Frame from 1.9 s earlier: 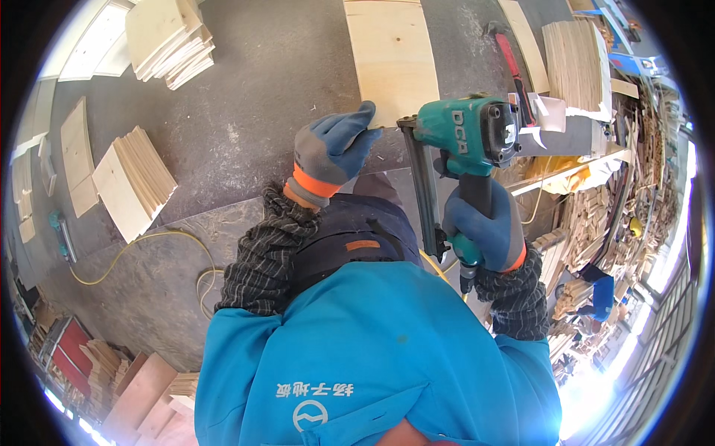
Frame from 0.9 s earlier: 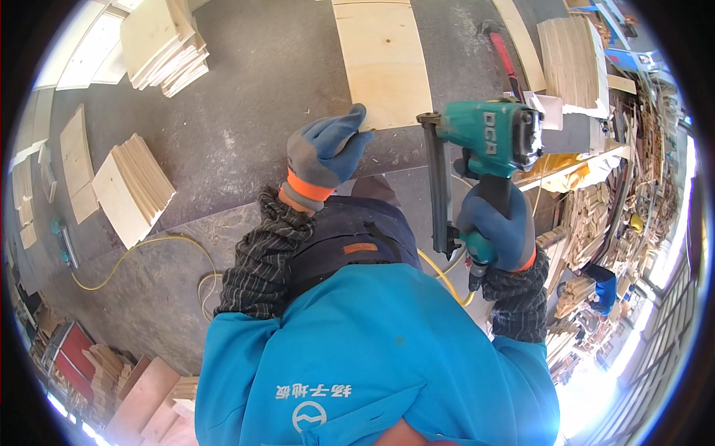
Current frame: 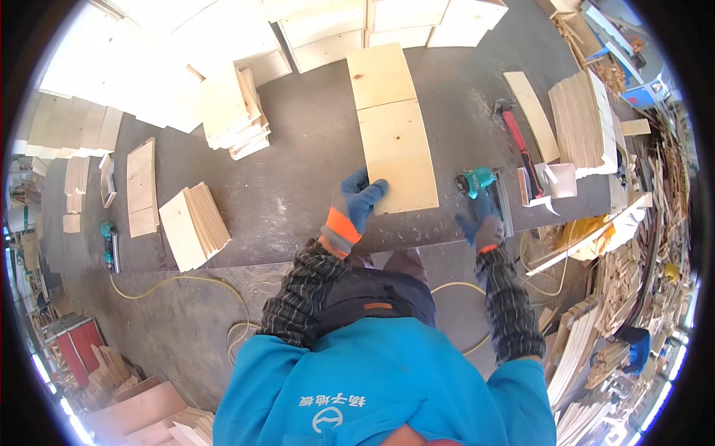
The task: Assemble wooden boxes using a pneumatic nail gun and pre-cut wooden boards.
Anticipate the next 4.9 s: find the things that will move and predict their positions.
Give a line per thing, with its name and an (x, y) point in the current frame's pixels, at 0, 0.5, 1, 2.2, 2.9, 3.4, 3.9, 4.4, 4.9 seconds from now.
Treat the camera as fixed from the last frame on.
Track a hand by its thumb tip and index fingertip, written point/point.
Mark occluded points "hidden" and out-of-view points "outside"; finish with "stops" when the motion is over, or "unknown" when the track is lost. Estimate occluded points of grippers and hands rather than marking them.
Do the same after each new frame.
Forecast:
three-sided wooden box frame: (393, 128) (398, 132) (390, 123) (375, 125) (348, 94) (348, 94) (380, 147) (407, 197) hidden
long plywood panel: (534, 115) (534, 115) (534, 115) (545, 116) (395, 100) (382, 115) (382, 120) (384, 125) (384, 129)
left hand: (387, 183)/(387, 169) (367, 211)/(365, 192) (381, 212)/(379, 192) (345, 203)/(342, 193) (403, 139)/(405, 131) (376, 134)/(381, 125) (368, 196)/(347, 158) (374, 201)/(369, 183) (373, 203)/(372, 190)
right hand: (463, 216)/(482, 190) (426, 238)/(424, 227) (414, 204)/(425, 160) (556, 123)/(541, 128) (404, 169)/(443, 139) (436, 192)/(445, 162) (436, 192)/(431, 168) (435, 200)/(427, 174) (436, 197)/(426, 177)

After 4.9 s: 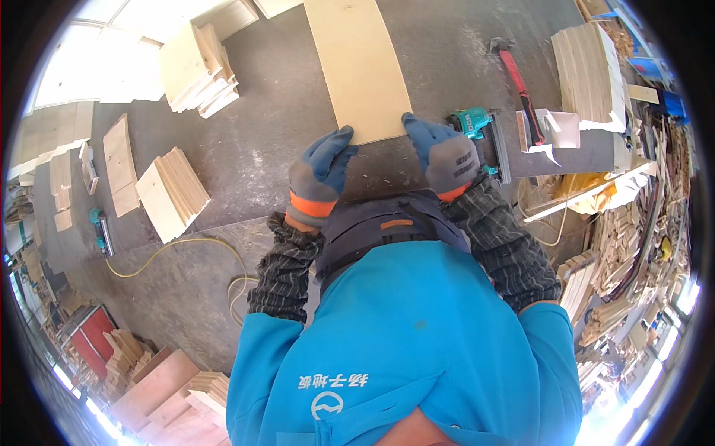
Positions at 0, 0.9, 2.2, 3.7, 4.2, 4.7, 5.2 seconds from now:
teal pneumatic nail gun: (475, 125) (475, 125) (473, 125) (483, 140) (537, 164) (500, 157) (464, 144)
left hand: (351, 148)/(349, 133) (354, 148)/(352, 139) (387, 144)/(386, 132) (392, 142)/(392, 133) (370, 151)/(363, 125) (383, 149)/(374, 131) (383, 153)/(374, 130)
right hand: (424, 140)/(412, 117) (427, 142)/(412, 120) (468, 149)/(492, 128) (472, 200)/(467, 192) (519, 219)/(514, 213) (484, 220)/(483, 218) (456, 207)/(459, 202)

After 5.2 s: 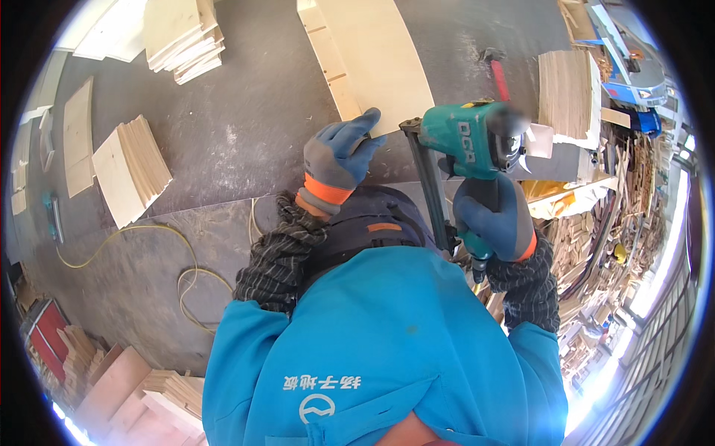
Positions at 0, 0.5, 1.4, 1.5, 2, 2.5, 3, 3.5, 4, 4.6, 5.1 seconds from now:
teal pneumatic nail gun: (467, 143) (451, 142) (459, 141) (460, 141) (478, 140) (486, 139) (475, 144) (462, 120) (470, 122) stops
three-sided wooden box frame: (327, 58) (331, 63) (331, 62) (332, 61) (330, 60) (329, 61) (362, 72) (392, 84) (400, 89) (354, 79) (361, 118)
long plywood panel: (378, 56) (381, 59) (380, 60) (380, 59) (380, 58) (378, 59) (375, 57) (378, 54) (405, 56) (374, 45) (387, 31)
left hand: (379, 141)/(376, 116) (377, 142)/(367, 112) (381, 140)/(368, 115) (380, 140)/(368, 115) (379, 139)/(367, 114) (378, 140)/(364, 114) (297, 139)/(286, 98) (358, 106)/(314, 55) (338, 94)/(354, 35) (401, 115)/(375, 87) (338, 92)/(329, 63)
right hand: (462, 202)/(461, 197) (450, 205)/(448, 197) (455, 199)/(451, 193) (455, 199)/(448, 182) (472, 196)/(460, 177) (479, 191)/(467, 174) (476, 169)/(482, 154) (455, 140)/(476, 127) (483, 107)/(491, 99) (464, 89)/(468, 73) (409, 129)/(420, 102)

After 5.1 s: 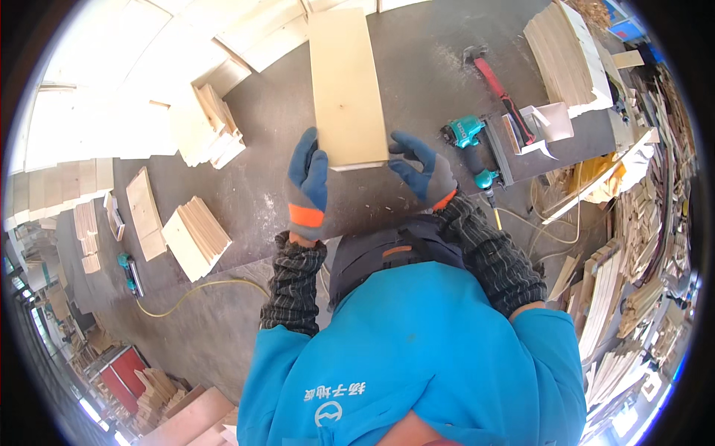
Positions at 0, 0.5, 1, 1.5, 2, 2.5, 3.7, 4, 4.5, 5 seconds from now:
teal pneumatic nail gun: (467, 135) (467, 135) (467, 135) (467, 135) (467, 135) (467, 135) (467, 135) (468, 133) (484, 126) (402, 159)
three-sided wooden box frame: (357, 167) (369, 166) (370, 166) (369, 166) (317, 111) (316, 111) hidden hidden (308, 116) (311, 126)
long plywood panel: (347, 87) (348, 93) (349, 96) (349, 98) (349, 100) (351, 101) (343, 106) stops
left hand: (325, 155)/(313, 132) (344, 170)/(342, 150) (345, 169)/(332, 152) (346, 172)/(337, 154) (346, 170)/(337, 151) (350, 174)/(347, 157) (348, 177)/(345, 165) (348, 175)/(343, 163) (350, 175)/(346, 163) (355, 174)/(351, 162)
right hand: (395, 165)/(399, 137) (400, 157)/(399, 136) (402, 158)/(396, 140) (406, 159)/(396, 144) (402, 162)/(400, 145) (407, 162)/(399, 143) (445, 145)/(445, 125) (464, 162)/(484, 140) (484, 159)/(488, 164) (405, 217)/(406, 210)

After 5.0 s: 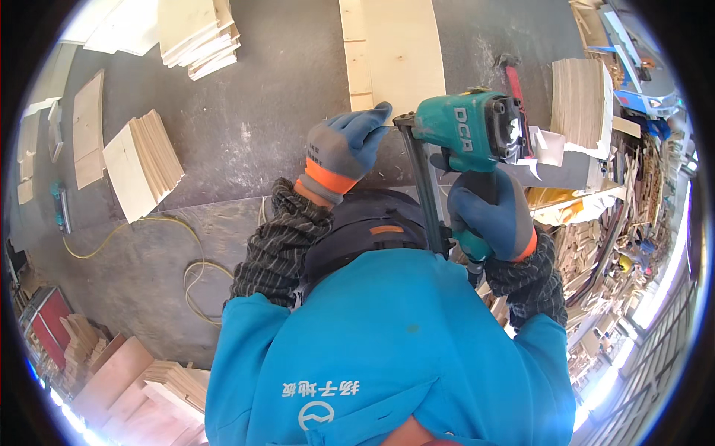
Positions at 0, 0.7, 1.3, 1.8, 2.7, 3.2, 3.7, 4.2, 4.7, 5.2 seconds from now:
teal pneumatic nail gun: (465, 135) (396, 141) (504, 162) (546, 160) (505, 140) (525, 156) (538, 165) (559, 152) (543, 132) (536, 130)
three-sided wooden box frame: (356, 56) (356, 56) (354, 54) (356, 22) stops
long plywood panel: (404, 51) (403, 51) (403, 50) (405, 51) (402, 23) (396, 11) (391, 17) (405, 28) stops
left hand: (384, 128)/(388, 113) (386, 130)/(392, 111) (384, 132)/(385, 112) (352, 142)/(372, 142) (424, 128)/(444, 107) (420, 120)/(420, 108) (424, 122)/(419, 111) (422, 82)/(427, 59) stops
right hand: (456, 197)/(449, 188) (440, 195)/(437, 189) (500, 207)/(488, 206) (498, 185)/(492, 170) (467, 161)/(473, 146) (472, 179)/(478, 165) (480, 190)/(485, 176) (503, 198)/(498, 191) (502, 186)/(492, 174) (501, 184)/(487, 160)

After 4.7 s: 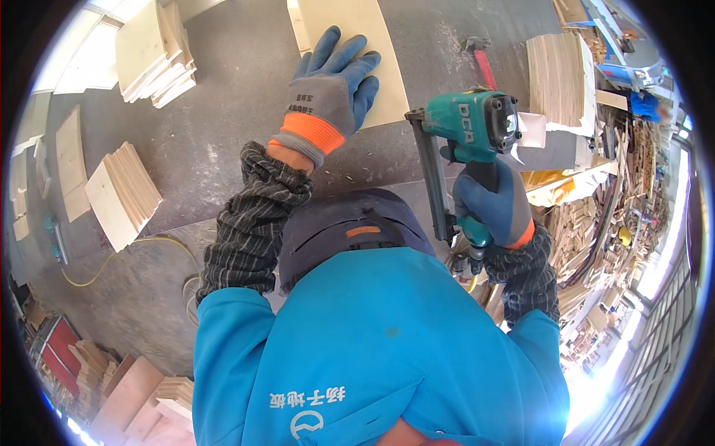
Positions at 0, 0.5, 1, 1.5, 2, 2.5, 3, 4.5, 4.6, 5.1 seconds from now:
teal pneumatic nail gun: (467, 129) (464, 128) (465, 127) (466, 130) (446, 128) (528, 151) (508, 137) (508, 109) (512, 101) (524, 107)
left hand: (372, 81)/(375, 59) (372, 82)/(375, 60) (375, 81)/(376, 59) (372, 79)/(375, 59) (372, 78)/(377, 57) (408, 113)/(407, 66) (477, 209)/(462, 144) (461, 187)/(450, 158) (453, 197)/(440, 162) (471, 180)/(461, 138)
right hand: (463, 183)/(455, 170) (463, 181)/(449, 156) (462, 180)/(452, 167) (461, 189)/(452, 177) (442, 184)/(436, 177) (518, 204)/(495, 179) (495, 160)/(480, 155) (509, 131)/(484, 104) (512, 122)/(487, 94) (521, 137)/(486, 106)

